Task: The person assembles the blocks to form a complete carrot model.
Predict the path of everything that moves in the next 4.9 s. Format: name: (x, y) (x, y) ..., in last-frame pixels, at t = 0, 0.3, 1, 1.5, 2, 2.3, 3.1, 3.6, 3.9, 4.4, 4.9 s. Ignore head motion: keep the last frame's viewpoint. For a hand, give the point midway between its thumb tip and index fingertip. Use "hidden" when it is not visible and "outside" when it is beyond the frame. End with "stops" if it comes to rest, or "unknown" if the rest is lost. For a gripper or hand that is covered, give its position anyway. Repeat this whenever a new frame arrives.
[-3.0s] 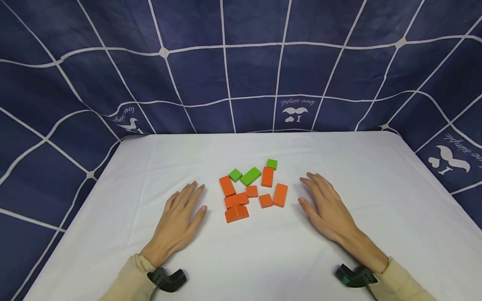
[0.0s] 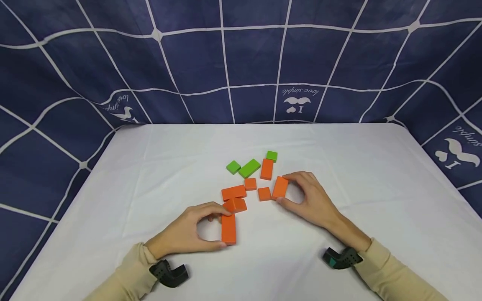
orange rectangular block: (228, 229) (231, 222) (240, 207) stops
orange rectangular block: (280, 188) (276, 197) (253, 215) (250, 204) stops
orange rectangular block: (234, 192) (234, 189) (237, 175) (234, 172) (234, 171) (234, 171) (233, 171) (237, 170) (246, 169) (256, 168) (262, 170)
orange rectangular block: (267, 169) (267, 169) (267, 169) (267, 166) (289, 165) stops
small orange square block: (250, 184) (250, 184) (253, 178) (250, 172) (278, 167) stops
small orange square block: (264, 194) (264, 194) (261, 188) (256, 179) (262, 182) stops
orange triangular block: (236, 206) (237, 200) (244, 186) (242, 181) stops
green rectangular block: (249, 168) (249, 168) (252, 164) (250, 160) stops
left hand: (225, 233) (228, 228) (237, 212) (236, 207) stops
right hand: (278, 192) (273, 202) (251, 220) (247, 207) (247, 205) (247, 206) (245, 175) (245, 176) (250, 175) (256, 167) (260, 168)

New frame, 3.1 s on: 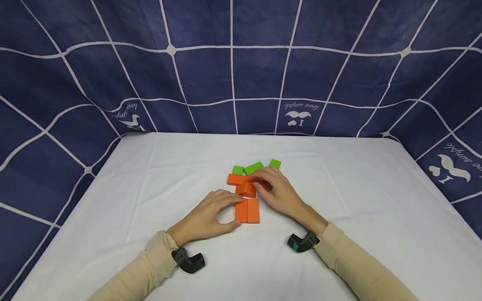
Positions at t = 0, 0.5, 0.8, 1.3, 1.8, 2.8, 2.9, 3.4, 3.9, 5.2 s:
orange rectangular block: (253, 211) (253, 211) (253, 211) (253, 211) (253, 211) (253, 211) (253, 211) (253, 211) (253, 211) (251, 201)
orange rectangular block: (238, 179) (241, 178) (250, 177) (259, 176) (265, 179) (265, 180) (266, 181) (268, 205) (265, 209) (263, 200)
small orange square block: (265, 186) (265, 186) (265, 186) (265, 186) (265, 186) (265, 186) (265, 186) (265, 186) (265, 186) (289, 174)
right hand: (249, 182) (249, 184) (254, 183) (259, 176) (263, 177) (262, 181) (262, 183) (262, 207) (260, 213) (253, 203)

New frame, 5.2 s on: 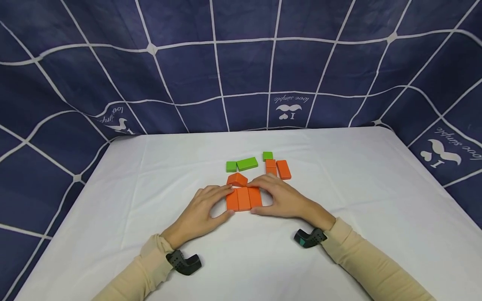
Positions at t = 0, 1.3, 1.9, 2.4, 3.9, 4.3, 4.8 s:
small orange square block: (271, 171) (272, 173) (271, 175) (266, 174) (250, 198) (244, 211) (242, 217)
right hand: (246, 200) (266, 176) (265, 177) (266, 176) (249, 202) (243, 215) (241, 223)

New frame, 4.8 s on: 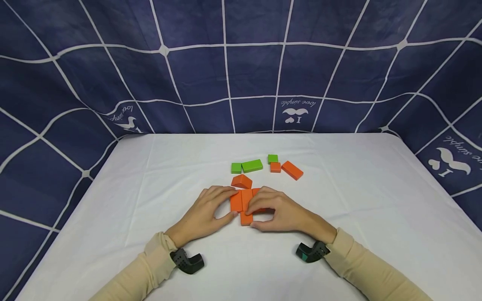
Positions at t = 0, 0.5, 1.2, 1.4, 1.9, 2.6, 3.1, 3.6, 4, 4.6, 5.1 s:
right hand: (246, 224) (245, 225) (245, 216) (247, 206) (254, 191) (270, 175) (273, 172) (272, 174) (271, 176) stops

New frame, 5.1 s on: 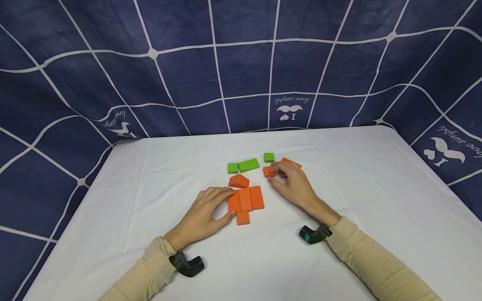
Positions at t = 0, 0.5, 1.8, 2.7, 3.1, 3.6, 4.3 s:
small orange square block: (269, 171) (269, 173) (264, 185) (257, 208) (256, 214) stops
right hand: (268, 177) (269, 173) (262, 189) (253, 212) (252, 218) stops

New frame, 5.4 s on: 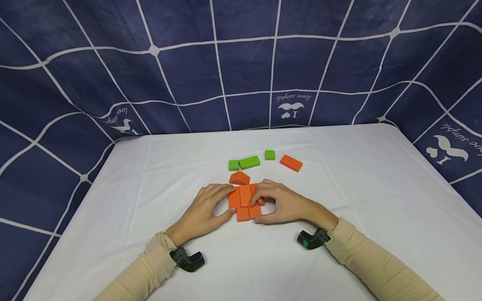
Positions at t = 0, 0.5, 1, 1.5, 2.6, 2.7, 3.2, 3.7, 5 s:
right hand: (250, 217) (252, 211) (262, 189) (282, 162) (296, 158) (296, 159) (290, 162) (286, 164) (281, 168)

